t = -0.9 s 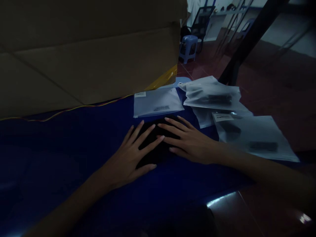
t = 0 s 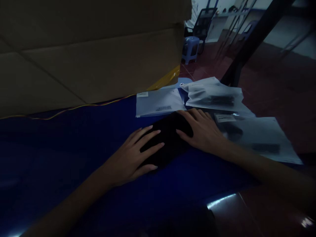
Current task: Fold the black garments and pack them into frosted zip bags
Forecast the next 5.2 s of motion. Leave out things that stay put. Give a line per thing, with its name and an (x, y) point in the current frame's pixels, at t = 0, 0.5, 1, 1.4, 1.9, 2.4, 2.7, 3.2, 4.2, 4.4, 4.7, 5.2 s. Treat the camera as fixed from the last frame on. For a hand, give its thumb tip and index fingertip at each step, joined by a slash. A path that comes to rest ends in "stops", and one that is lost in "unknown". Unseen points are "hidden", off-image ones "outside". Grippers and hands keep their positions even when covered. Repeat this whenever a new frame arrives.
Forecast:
black garment: (167, 137) (167, 138) (165, 136) (155, 144) (160, 139) (163, 140) (160, 146) (160, 147) (159, 153) (159, 154) (159, 154) (160, 157)
frosted zip bag: (159, 102) (159, 102) (159, 102) (159, 102) (159, 102) (159, 102) (159, 102) (155, 110) (154, 117) (154, 116) (160, 117) (162, 119)
right hand: (177, 130)/(177, 112) (176, 134)/(172, 114) (180, 138)/(170, 117) (171, 188)/(154, 168) (173, 151)/(171, 145) (181, 134)/(169, 127) (177, 144)/(165, 141) (176, 145)/(165, 144) (175, 149)/(166, 149) (175, 152)/(167, 152) stops

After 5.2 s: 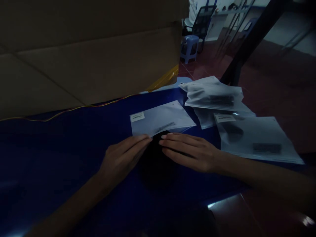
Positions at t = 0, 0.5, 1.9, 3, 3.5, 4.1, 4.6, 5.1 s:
black garment: (158, 159) (160, 155) (164, 144) (162, 138) (164, 138) (167, 140) (167, 140) (166, 135)
frosted zip bag: (160, 120) (161, 124) (165, 131) (165, 132) (169, 132) (171, 135) (172, 134) (171, 131)
left hand: (145, 146)/(154, 139) (148, 146)/(153, 143) (151, 156)/(158, 158) (150, 151)/(155, 150) (148, 159)/(158, 156) (153, 168)/(168, 163) (156, 166)/(171, 161) (150, 156)/(161, 152)
right hand: (172, 155)/(164, 153) (181, 140)/(163, 133) (180, 141)/(169, 136) (172, 151)/(160, 146) (169, 164)/(167, 164) (168, 175)/(170, 175) (168, 176)/(169, 177) (171, 157)/(173, 162)

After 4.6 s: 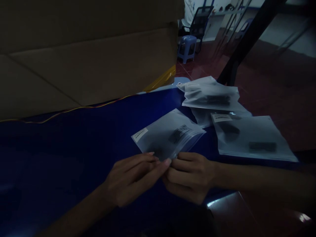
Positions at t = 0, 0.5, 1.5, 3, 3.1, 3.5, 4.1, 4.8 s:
black garment: (164, 142) (164, 136) (153, 123) (147, 118) (140, 115) (111, 110) hidden hidden
frosted zip bag: (168, 136) (167, 132) (153, 121) (148, 116) (141, 114) (112, 108) (111, 113) (111, 113)
left hand: (153, 168)/(168, 162) (147, 158)/(159, 153) (119, 142)/(140, 130) (150, 152)/(143, 132) (146, 147)/(137, 127) (128, 134)/(119, 120) (156, 166)/(162, 140) (154, 165)/(160, 139)
right hand: (165, 178)/(166, 178) (168, 158)/(170, 163) (188, 130)/(184, 132) (173, 141)/(162, 124) (173, 141)/(162, 124) (172, 142)/(163, 127) (166, 156)/(160, 131) (167, 156)/(158, 133)

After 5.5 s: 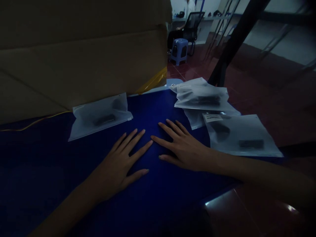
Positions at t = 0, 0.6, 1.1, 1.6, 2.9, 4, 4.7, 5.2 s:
frosted zip bag: (240, 134) (240, 134) (240, 134) (240, 134) (241, 133) (198, 141) (195, 140) (188, 140)

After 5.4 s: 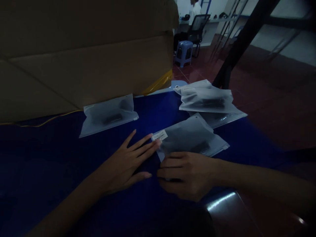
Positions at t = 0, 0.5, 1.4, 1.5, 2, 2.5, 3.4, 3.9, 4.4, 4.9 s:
frosted zip bag: (190, 140) (155, 135) (142, 138) (143, 138) (145, 139) (152, 131) (156, 127) (158, 135) (163, 141) (163, 144)
black garment: hidden (152, 137) (143, 137) (143, 137) (146, 139) (152, 133) (154, 130) (156, 139) (163, 158) (166, 189)
left hand: (155, 179)/(163, 145) (143, 157)/(142, 127) (146, 157)/(156, 149) (150, 163)/(159, 157) (146, 159)/(156, 159) (138, 148)/(141, 149) (135, 147)/(141, 147) (148, 160)/(152, 163) (153, 172)/(159, 143) (151, 182)/(158, 143)
right hand: (169, 186)/(161, 185) (170, 154)/(157, 151) (166, 166)/(166, 168) (165, 165)/(165, 167) (167, 164)/(171, 169) (179, 146)/(180, 147) (169, 153)/(161, 150) (171, 145)/(156, 136) (167, 165)/(163, 155) (185, 209)/(170, 189)

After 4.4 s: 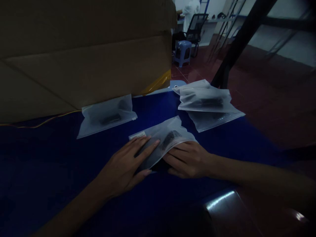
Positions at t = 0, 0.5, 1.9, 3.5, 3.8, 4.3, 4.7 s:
frosted zip bag: (162, 141) (162, 144) (153, 105) stops
black garment: (162, 158) (165, 189) (158, 150) (147, 137) (146, 137) (141, 139) (141, 151)
left hand: (152, 172)/(157, 143) (150, 182)/(157, 143) (149, 160)/(140, 125) (113, 136)/(122, 127) (123, 137)/(124, 130) (114, 131)/(116, 124) unknown
right hand: (166, 165)/(162, 155) (184, 209)/(169, 189) (169, 138)/(164, 137) (194, 118)/(184, 108) (168, 138)/(167, 122) (175, 135)/(175, 134) (185, 146)/(180, 148)

